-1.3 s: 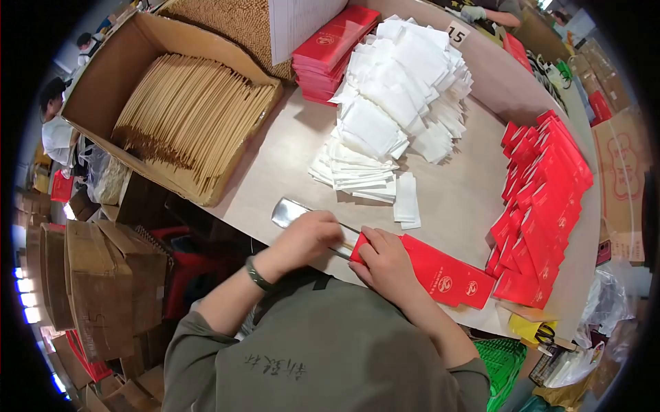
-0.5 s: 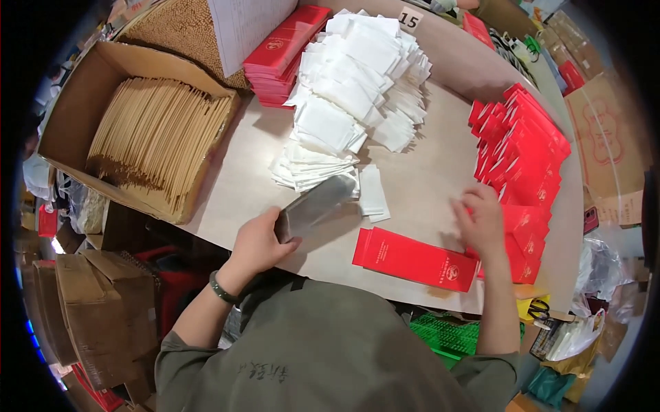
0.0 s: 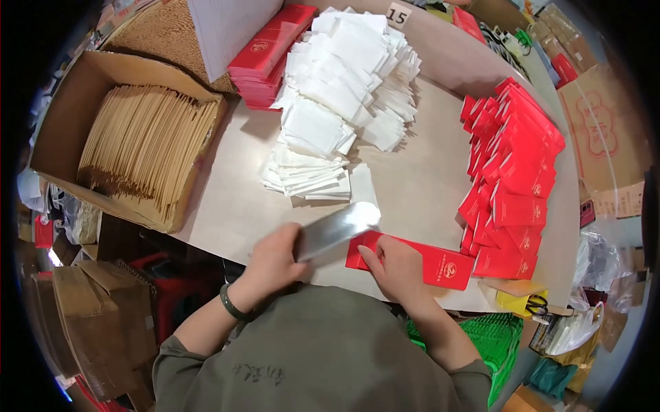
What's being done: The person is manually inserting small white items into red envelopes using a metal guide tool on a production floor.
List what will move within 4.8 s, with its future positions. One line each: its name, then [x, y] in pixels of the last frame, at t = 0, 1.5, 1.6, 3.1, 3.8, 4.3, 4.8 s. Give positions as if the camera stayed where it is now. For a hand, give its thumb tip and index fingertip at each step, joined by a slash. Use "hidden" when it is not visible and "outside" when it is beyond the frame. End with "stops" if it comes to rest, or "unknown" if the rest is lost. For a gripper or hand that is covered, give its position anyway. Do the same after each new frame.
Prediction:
metal guide tool: [332, 231] [283, 248] [283, 248] [309, 229] [319, 249] [317, 251] [299, 244]
red envelope: [418, 262] [403, 258] [405, 258] [507, 220] [496, 218] stops
red envelope: hidden hidden hidden [410, 259] [420, 261] [415, 257] [424, 262]
pair of wooden chopsticks: hidden [157, 133] [160, 155] hidden hidden hidden hidden
left hand: [305, 263]/[300, 234] [159, 193]/[159, 188] [167, 199]/[170, 196] [300, 265]/[285, 247] [304, 268]/[303, 233] [310, 276]/[317, 231] [342, 294]/[342, 253]
right hand: [365, 253]/[379, 253] [323, 262]/[325, 257] [323, 263]/[325, 257] [442, 225]/[452, 220] [365, 246]/[375, 251] [353, 249]/[359, 247] [355, 260]/[319, 253]

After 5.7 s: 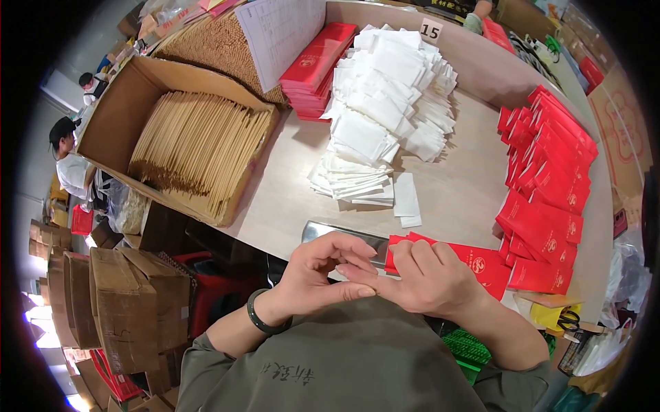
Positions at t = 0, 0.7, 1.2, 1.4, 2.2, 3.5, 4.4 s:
metal guide tool: [340, 236] [340, 236] [340, 236] [340, 236] [340, 236] [370, 236] [329, 245]
red envelope: [459, 262] [459, 262] [459, 262] [459, 262] [432, 254] [528, 224] [528, 224]
red envelope: hidden hidden hidden hidden [482, 281] [457, 266] [447, 263]
pair of wooden chopsticks: hidden hidden hidden [206, 133] [359, 248] hidden hidden
small white packet: [405, 195] [405, 195] [409, 193] [363, 221] hidden hidden hidden
small white packet: [410, 220] [410, 220] [410, 220] [410, 220] [410, 220] [410, 220] [336, 244]
left hand: [367, 298]/[367, 253] [263, 201]/[258, 201] [209, 178]/[208, 173] [205, 174]/[207, 172] [332, 243]/[332, 237] [339, 261]/[338, 232] [215, 180]/[214, 176]
right hand: [385, 267]/[361, 256] [398, 247]/[398, 243] [417, 209]/[420, 210] [396, 236]/[397, 229] [381, 272]/[389, 253] [400, 251]/[410, 256] [359, 240]/[365, 233]

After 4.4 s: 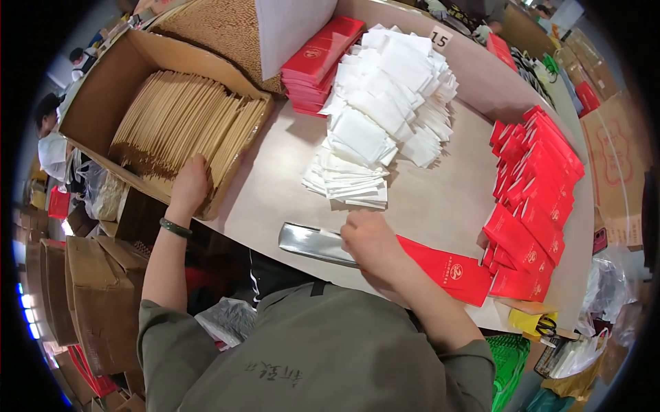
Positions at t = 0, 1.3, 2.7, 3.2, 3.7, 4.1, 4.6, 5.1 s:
metal guide tool: [318, 244] [318, 244] [351, 252] [315, 238] [310, 229] stops
red envelope: [435, 268] [412, 263] [535, 257] [535, 257] hidden hidden hidden hidden
red envelope: hidden [464, 281] [429, 265] [417, 265] [414, 254] [401, 251] [401, 251] [421, 253]
small white packet: hidden hidden hidden hidden hidden hidden [372, 152] [327, 232]
left hand: [200, 169]/[199, 164] [346, 254]/[344, 238] [338, 277]/[354, 236] [375, 279]/[395, 241] [379, 271]/[391, 229] [238, 175]/[230, 160] [199, 158]/[199, 154] [258, 215]/[260, 212]
right hand: [348, 241]/[355, 234] [356, 268]/[362, 248] [376, 255]/[381, 259] [464, 268]/[470, 274] [439, 206]/[440, 199] [376, 163]/[378, 157] [381, 162]/[383, 156] [351, 240]/[352, 235]

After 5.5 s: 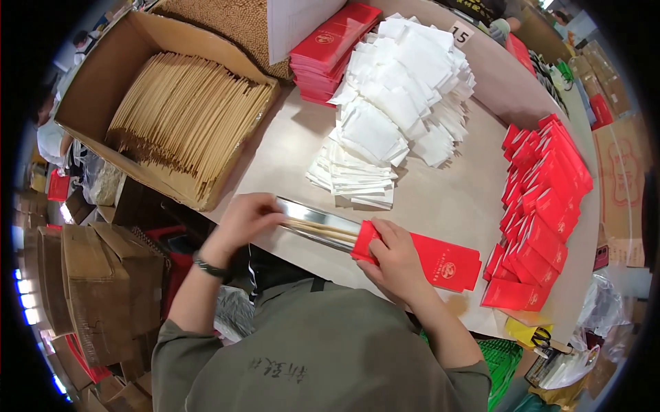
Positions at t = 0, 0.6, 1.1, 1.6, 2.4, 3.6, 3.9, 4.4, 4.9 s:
metal guide tool: [318, 224] [334, 233] [401, 268] [341, 235] [336, 240] [309, 234] [309, 234] [333, 235] [404, 280]
red envelope: [421, 255] [426, 262] [545, 242] [545, 242] [545, 242] [545, 242] [545, 242] [545, 242] hidden
red envelope: hidden [450, 252] [437, 253] [433, 258] [431, 255] [420, 254] [409, 260] [423, 255] hidden
red envelope: hidden hidden hidden hidden hidden hidden [458, 256] [448, 256] [439, 257]
pair of wooden chopsticks: hidden hidden hidden hidden hidden [285, 229] [336, 243] hidden hidden
left hand: [288, 223]/[283, 219] [330, 253]/[336, 215] [359, 297]/[365, 272] [313, 258]/[310, 228] [309, 263]/[314, 227] [236, 219]/[240, 214] [315, 233]/[318, 224] [321, 246]/[325, 208] [368, 299]/[374, 268]
right hand: [362, 262]/[373, 248] [359, 260]/[360, 244] [401, 264]/[407, 244] [372, 245]/[386, 246] [371, 244]/[379, 247] [355, 259]/[366, 249] [348, 262]/[358, 246] [358, 259]/[358, 244] [383, 260]/[394, 246]

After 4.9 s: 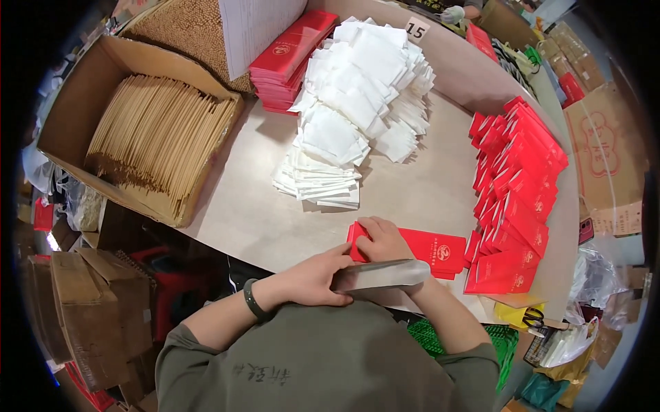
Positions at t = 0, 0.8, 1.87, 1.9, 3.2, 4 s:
metal guide tool: [379, 275] [285, 240] [285, 240] [285, 240] [340, 231] [269, 233]
red envelope: [412, 248] [394, 249] [395, 248] [396, 248] hidden hidden
red envelope: hidden hidden hidden hidden [417, 249] [382, 252]
left hand: [346, 297]/[349, 266] [255, 212]/[251, 181] [238, 244]/[242, 240] [246, 241]/[249, 237] [319, 268]/[314, 245] [198, 175]/[190, 161]
right hand: [358, 258]/[367, 243] [343, 186]/[352, 189] [333, 266]/[340, 249] [332, 266]/[338, 248] [359, 245]/[368, 239] [349, 190]/[350, 187]

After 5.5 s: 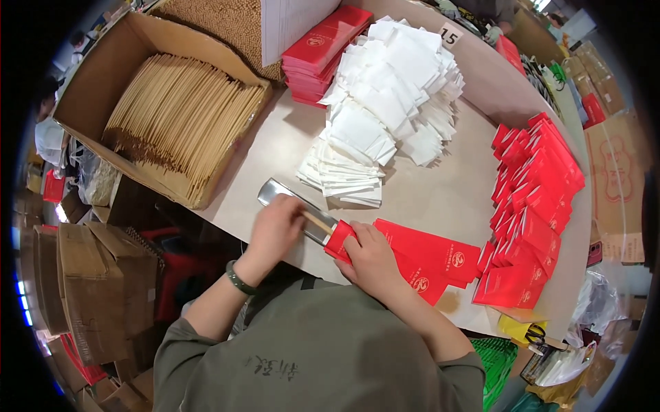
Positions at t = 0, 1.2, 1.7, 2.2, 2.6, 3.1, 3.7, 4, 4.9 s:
metal guide tool: [304, 214] [338, 229] [287, 231] [287, 231] [287, 231] [287, 231] [287, 231] [287, 231] [353, 213]
red envelope: [433, 250] [428, 251] [400, 250] [400, 250] [400, 250] [416, 253] [404, 259] [420, 259] hidden
red envelope: hidden hidden hidden hidden hidden hidden [460, 256] [460, 256] [440, 253]
pair of wooden chopsticks: hidden hidden hidden hidden [213, 141] [299, 183] [325, 236] hidden hidden
small white packet: hidden hidden hidden [367, 200] [316, 241] [313, 242] hidden hidden hidden
left hand: [308, 225]/[309, 213] [317, 253]/[316, 219] [265, 192]/[259, 165] [205, 160]/[203, 150] [208, 182]/[212, 177] [258, 217]/[260, 218] [316, 231]/[317, 224] [345, 252]/[349, 226] [325, 249]/[321, 221]
right hand: [340, 260]/[347, 240] [371, 239]/[381, 246] [374, 197]/[376, 193] [387, 206]/[391, 205] [338, 247]/[342, 246] [337, 245]/[341, 242] [344, 262]/[351, 242] [349, 259]/[353, 240] [372, 242]/[385, 242]

